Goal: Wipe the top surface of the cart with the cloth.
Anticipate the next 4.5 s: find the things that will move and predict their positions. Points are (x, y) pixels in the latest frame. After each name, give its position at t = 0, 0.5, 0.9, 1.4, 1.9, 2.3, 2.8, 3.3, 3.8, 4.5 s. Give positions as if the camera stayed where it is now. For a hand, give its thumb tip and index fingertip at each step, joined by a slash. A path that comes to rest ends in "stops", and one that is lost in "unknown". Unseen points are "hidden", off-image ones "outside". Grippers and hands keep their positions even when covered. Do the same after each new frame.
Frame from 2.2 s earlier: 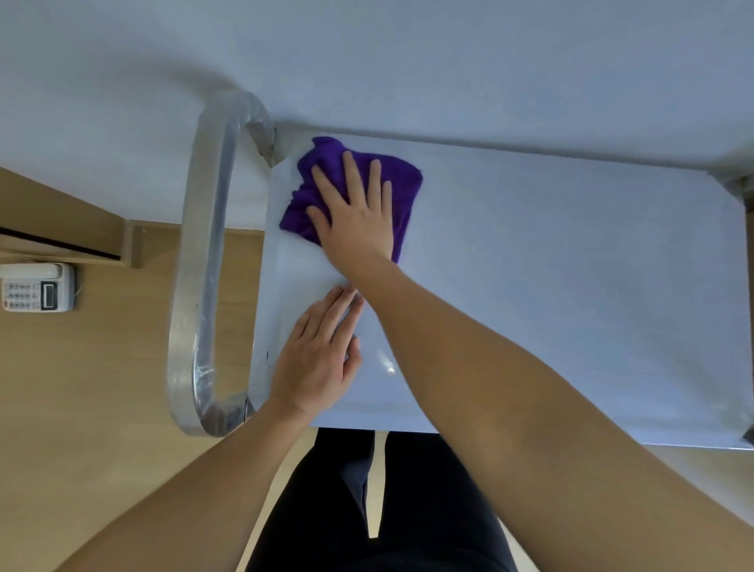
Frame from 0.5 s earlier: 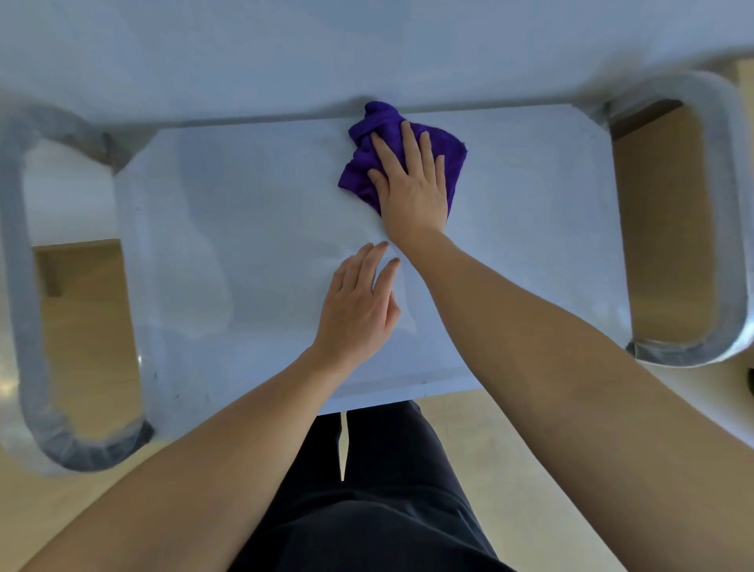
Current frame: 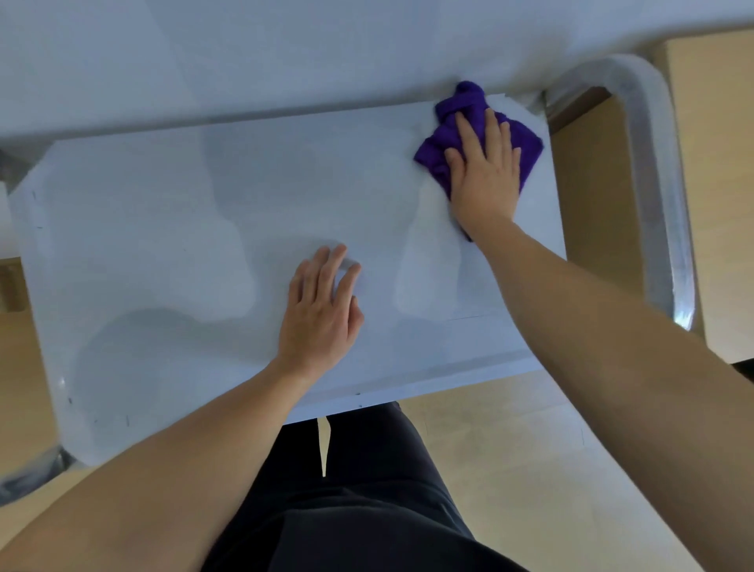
purple cloth: (478, 144) (403, 193) (514, 238) (469, 286) (256, 271) (183, 338) (183, 368) (182, 382) stops
left hand: (344, 296)/(346, 266) (342, 295)/(345, 264) (347, 300)/(349, 270) (312, 332)/(325, 301) (150, 387)/(151, 361) (123, 432)/(125, 399) (112, 442)/(119, 414) (133, 381)/(129, 367) (142, 389)/(134, 357) (148, 385)/(117, 340)
right hand: (456, 147)/(466, 118) (375, 207)/(380, 173) (490, 243)/(502, 216) (439, 284)/(458, 256) (222, 284)/(228, 247) (168, 369)/(155, 333) (161, 398)/(146, 361) (214, 375)/(231, 338) (202, 385)/(202, 343) (200, 378)/(202, 317)

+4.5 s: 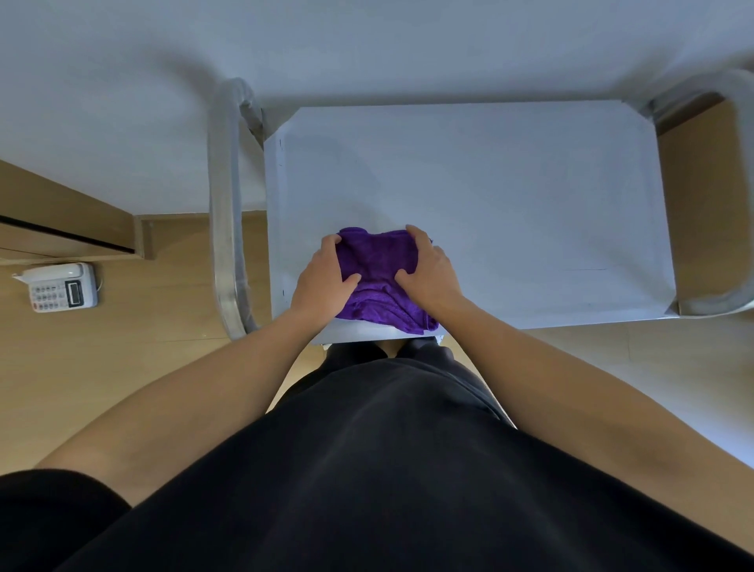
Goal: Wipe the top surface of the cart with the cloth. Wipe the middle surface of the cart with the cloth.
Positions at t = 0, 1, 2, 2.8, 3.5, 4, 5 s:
purple cloth: (379, 274) (379, 280) (376, 297) (379, 327) (413, 437) (364, 376) (324, 313)
left hand: (359, 272)/(341, 237) (371, 310)/(361, 261) (357, 304)/(361, 287) (335, 345)/(340, 337) (354, 454)/(358, 434) (319, 397)/(326, 376) (320, 348)/(321, 332)
right hand: (401, 269)/(407, 225) (397, 313)/(407, 303) (384, 310)/(389, 289) (386, 342)/(390, 311) (412, 447)/(419, 420) (365, 383)/(373, 363) (328, 318)/(318, 304)

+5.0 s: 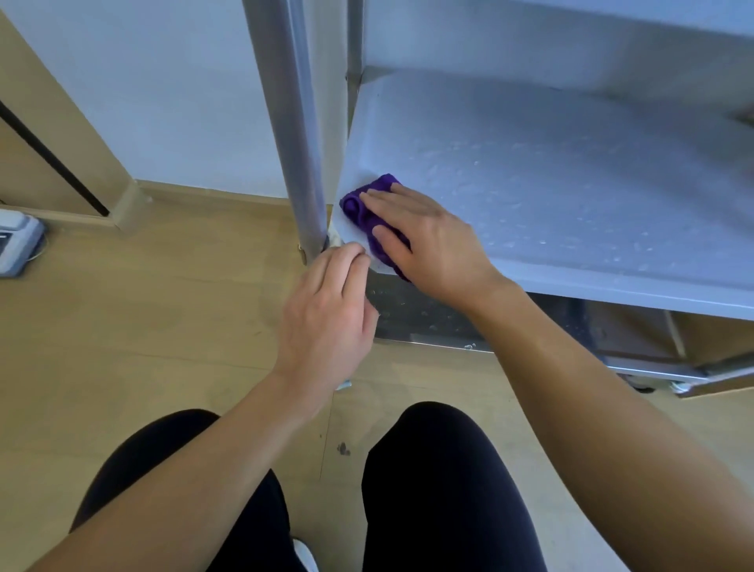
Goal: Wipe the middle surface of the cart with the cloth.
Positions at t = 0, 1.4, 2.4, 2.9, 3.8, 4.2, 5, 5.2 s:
purple cloth: (377, 215) (392, 196) (406, 197) (385, 190) (380, 146) (466, 165) (527, 210) (570, 219)
left hand: (351, 293)/(360, 261) (366, 241)/(362, 253) (352, 259)/(360, 258) (354, 259)/(362, 255) (365, 245)/(376, 239) (384, 232)/(386, 234) (496, 248)/(493, 251) (554, 271)/(545, 272)
right hand: (384, 223)/(369, 195) (403, 198)/(378, 174) (415, 212)/(394, 184) (396, 195)/(378, 181) (388, 154)/(368, 135) (467, 165)/(461, 143) (536, 219)/(526, 192) (581, 225)/(571, 200)

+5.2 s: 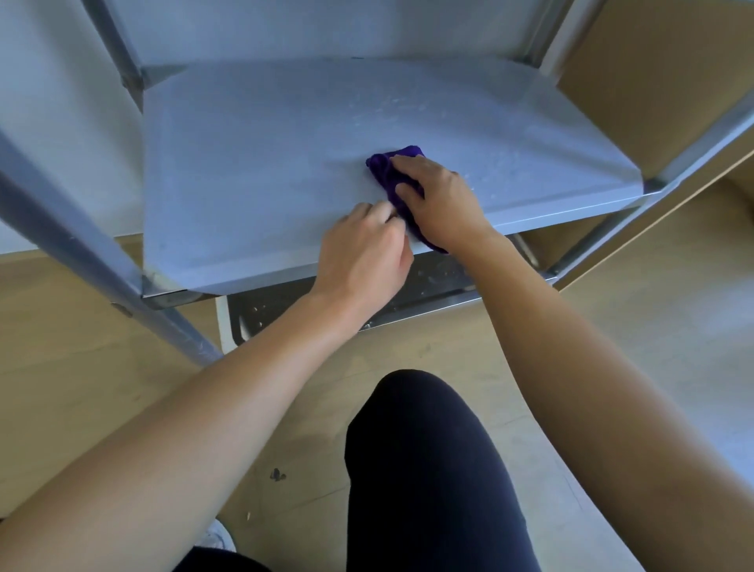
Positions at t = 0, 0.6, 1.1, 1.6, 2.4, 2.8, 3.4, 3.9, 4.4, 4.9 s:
purple cloth: (397, 179) (533, 169) (530, 166) (508, 170) (591, 154) (526, 157) (570, 135) (560, 126) (537, 119) (507, 116)
left hand: (394, 234)/(389, 237) (448, 250)/(458, 223) (445, 250)/(462, 221) (469, 227)/(462, 232) (506, 208)/(502, 212) (521, 195)/(502, 203) (504, 192)/(504, 195) (502, 193)/(494, 193) stops
right hand: (408, 183)/(392, 161) (540, 167)/(529, 147) (537, 167)/(524, 143) (512, 175)/(500, 155) (592, 156)/(575, 138) (533, 161)/(518, 145) (570, 142)/(555, 121) (568, 124)/(552, 107) (546, 116)/(530, 103) (522, 116)/(505, 100)

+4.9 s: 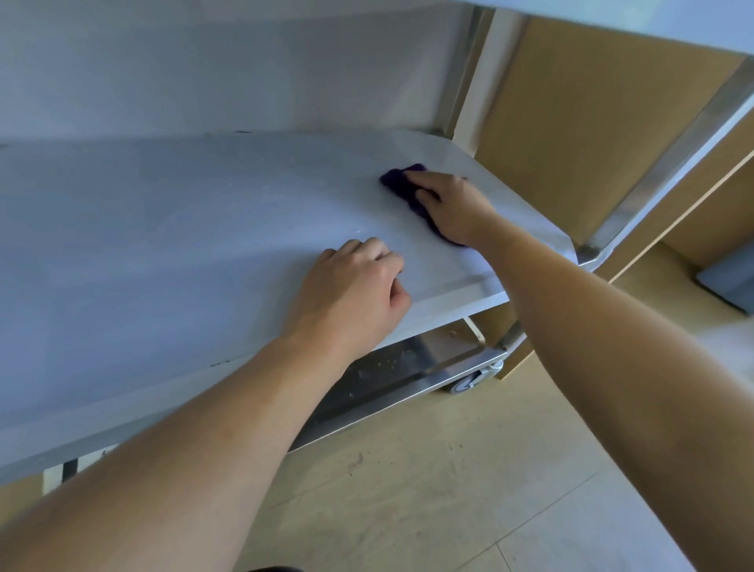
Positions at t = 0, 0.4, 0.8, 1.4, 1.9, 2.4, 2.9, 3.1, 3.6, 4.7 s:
purple cloth: (409, 189) (358, 175) (435, 173) (412, 158) (389, 148) (354, 161) (483, 190) (471, 183) (396, 199) (362, 205)
left hand: (387, 284)/(387, 283) (386, 285)/(384, 284) (385, 280)/(389, 282) (385, 283)/(389, 282) (387, 278)/(391, 282) (387, 282)/(390, 277) (388, 282)/(390, 282) (389, 281)/(390, 281) (387, 279)/(388, 276) (136, 278)/(167, 270)
right hand: (424, 189)/(404, 172) (367, 179)/(345, 163) (439, 163)/(429, 158) (416, 153)/(413, 156) (390, 142)/(386, 141) (367, 170)/(349, 153) (489, 189)/(470, 180) (477, 185)/(459, 171) (415, 211)/(397, 190) (380, 210)/(362, 188)

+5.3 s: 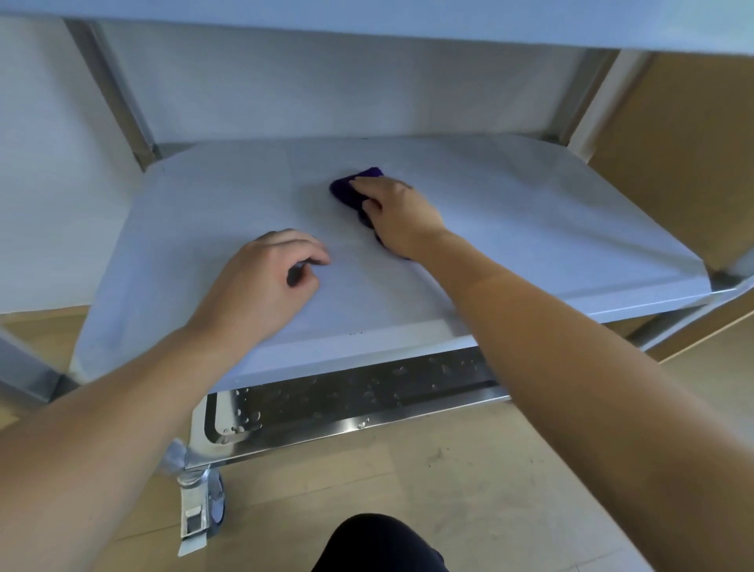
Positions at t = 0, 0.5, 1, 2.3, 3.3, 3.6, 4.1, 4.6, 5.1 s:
purple cloth: (357, 192) (314, 173) (447, 165) (374, 140) (421, 167) (367, 154) (346, 181) (342, 198) (332, 204)
left hand: (301, 270)/(327, 263) (304, 266)/(328, 258) (303, 263)/(323, 262) (309, 265)/(328, 263) (314, 259)/(334, 258) (317, 261)/(335, 258) (319, 262)/(338, 259) (317, 263)/(339, 260) (214, 278)/(241, 274)
right hand: (371, 199)/(353, 180) (321, 184)/(303, 170) (444, 161)/(440, 163) (368, 150)/(357, 144) (426, 179)/(414, 166) (369, 168)/(355, 156) (357, 197)/(337, 167) (349, 220)/(331, 187) (343, 219)/(322, 190)

